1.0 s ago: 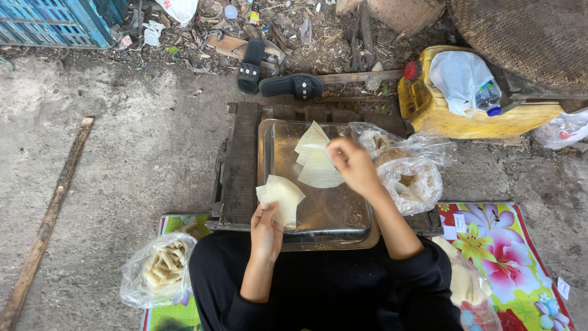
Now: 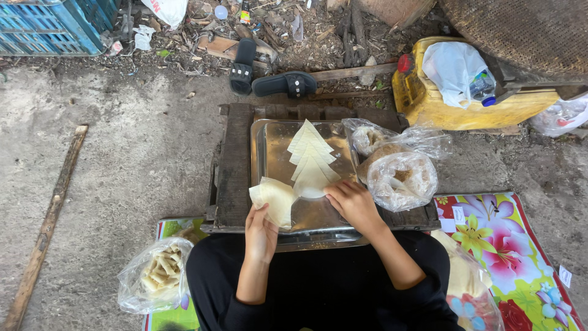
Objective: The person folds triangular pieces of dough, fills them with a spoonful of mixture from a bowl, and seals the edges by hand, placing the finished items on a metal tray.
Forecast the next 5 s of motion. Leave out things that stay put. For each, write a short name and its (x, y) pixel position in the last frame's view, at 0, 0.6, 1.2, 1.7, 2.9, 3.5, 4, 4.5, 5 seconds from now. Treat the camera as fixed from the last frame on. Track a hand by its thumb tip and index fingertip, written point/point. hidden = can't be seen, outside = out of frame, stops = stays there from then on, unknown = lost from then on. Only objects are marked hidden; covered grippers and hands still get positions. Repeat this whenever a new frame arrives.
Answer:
stack of pale dough wrappers: (275, 200) (275, 200) (293, 200) (294, 213) (267, 206) (285, 210) (295, 210) (292, 212) (257, 205)
left hand: (264, 205)/(268, 193) (263, 205)/(268, 192) (282, 215)/(293, 203) (288, 215)/(298, 209) (260, 211)/(264, 198) (275, 219)/(277, 199) (302, 221)/(289, 198) (290, 227)/(274, 195) (258, 220)/(235, 196)
right hand: (328, 196)/(329, 192) (336, 200)/(331, 192) (300, 215)/(301, 207) (307, 212)/(303, 210) (328, 210)/(324, 200) (299, 240)/(301, 231) (311, 228)/(310, 225) (325, 191)/(322, 187) (320, 215)/(308, 216)

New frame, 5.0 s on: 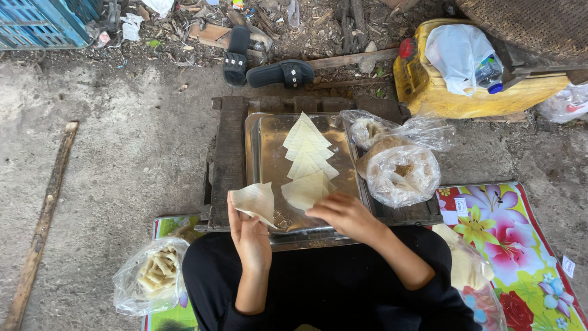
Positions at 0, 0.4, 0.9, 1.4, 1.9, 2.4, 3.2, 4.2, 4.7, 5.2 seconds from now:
stack of pale dough wrappers: (254, 201) (260, 204) (272, 214) (301, 227) (319, 242) (303, 224) (304, 219) (317, 219) (315, 234) (314, 226)
triangular dough wrapper: (305, 191) (307, 211) (311, 210) (311, 203) (311, 203) (311, 203) hidden hidden hidden hidden
left hand: (255, 218)/(232, 192) (255, 215)/(242, 192) (267, 213)/(260, 193) (295, 222)/(291, 203) (319, 260)/(318, 222) (291, 226)/(289, 204) (293, 227)/(293, 200) (304, 231)/(303, 204) (296, 221)/(307, 210) (306, 220)/(305, 209)
right hand: (320, 210)/(307, 212) (328, 232)/(319, 232) (322, 237)/(318, 229) (319, 238)/(325, 210) (333, 242)/(328, 221) (326, 230)/(327, 216) (344, 232)/(335, 212) (328, 229)/(330, 210) (322, 247)/(319, 228) (325, 231)/(328, 218)

